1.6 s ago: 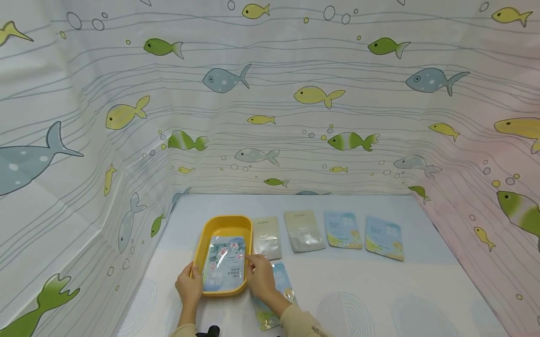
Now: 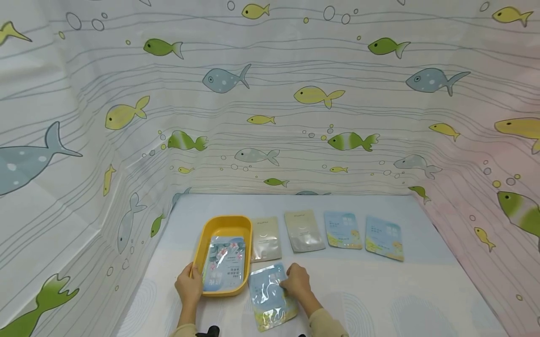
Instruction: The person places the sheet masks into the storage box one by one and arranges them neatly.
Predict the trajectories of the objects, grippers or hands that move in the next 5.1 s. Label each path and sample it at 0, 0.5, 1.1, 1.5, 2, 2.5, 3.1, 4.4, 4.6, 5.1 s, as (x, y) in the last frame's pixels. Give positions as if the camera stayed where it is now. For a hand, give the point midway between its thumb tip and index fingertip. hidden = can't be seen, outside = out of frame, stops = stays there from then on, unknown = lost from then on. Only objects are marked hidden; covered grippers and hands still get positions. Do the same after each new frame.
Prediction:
light blue sheet mask packet: (273, 297) (273, 297) (282, 282) (284, 273) (278, 257) (266, 254) (249, 256) (231, 262) (228, 263) (224, 264)
right hand: (279, 282) (285, 285) (291, 275) (294, 266) (289, 252) (276, 247) (257, 250) (240, 255) (238, 256) (236, 261)

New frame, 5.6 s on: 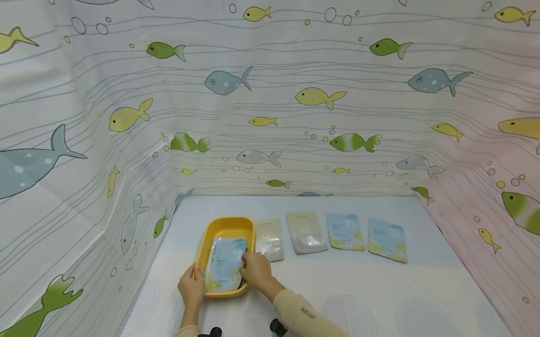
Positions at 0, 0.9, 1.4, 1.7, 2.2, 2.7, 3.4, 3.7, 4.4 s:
right hand: (236, 267) (240, 256) (263, 243) (270, 246) (271, 252) (276, 258) (279, 258) (283, 255) (288, 251)

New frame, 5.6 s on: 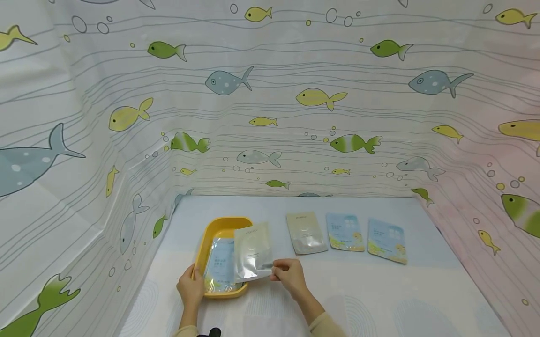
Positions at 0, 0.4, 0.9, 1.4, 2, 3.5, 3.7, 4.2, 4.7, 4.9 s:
beige sheet mask packet: (253, 252) (244, 258) (234, 261) (228, 264) stops
right hand: (267, 269) (257, 273) (248, 276) (238, 281) (234, 281) (246, 268) (262, 257) (293, 242) (305, 245) (305, 247)

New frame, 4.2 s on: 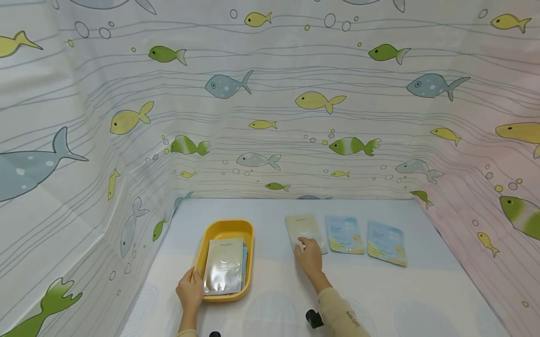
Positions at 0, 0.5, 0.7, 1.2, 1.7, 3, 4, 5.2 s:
beige sheet mask packet: (305, 234) (305, 234) (305, 234) (305, 236) (304, 236) (300, 238) (280, 240) (249, 252)
right hand: (292, 244) (305, 247) (305, 249) (307, 250) (309, 250) (313, 255) (295, 258) (262, 268)

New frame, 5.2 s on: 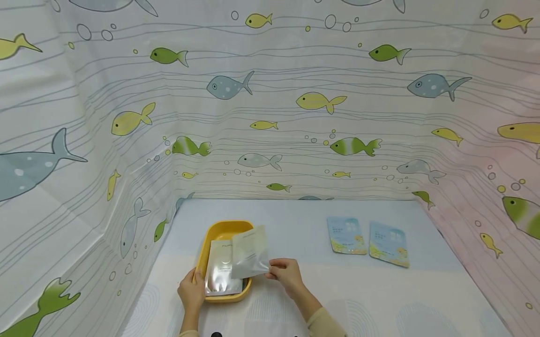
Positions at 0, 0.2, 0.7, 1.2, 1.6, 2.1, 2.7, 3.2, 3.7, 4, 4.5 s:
beige sheet mask packet: (250, 253) (246, 255) (237, 262) (232, 263) (230, 264) stops
right hand: (263, 268) (259, 270) (250, 279) (245, 282) (243, 282) (260, 272) (306, 252) (347, 244) (352, 248) stops

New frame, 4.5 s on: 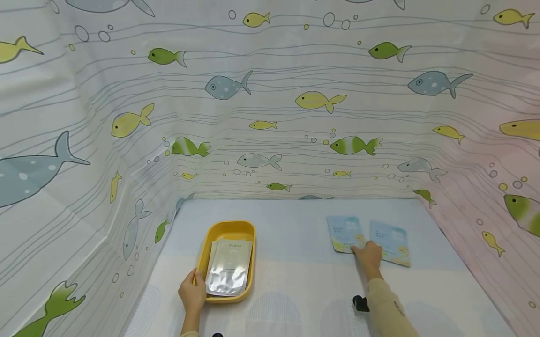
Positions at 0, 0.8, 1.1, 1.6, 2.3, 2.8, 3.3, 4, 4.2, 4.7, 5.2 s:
light blue sheet mask packet: (347, 234) (347, 238) (345, 240) (341, 242) (321, 241) (307, 239) (289, 239) (256, 247) (252, 250) (244, 254) (235, 261)
right hand: (355, 250) (361, 255) (358, 259) (355, 262) (337, 260) (322, 259) (303, 256) (272, 261) (267, 263) (257, 266) (246, 271)

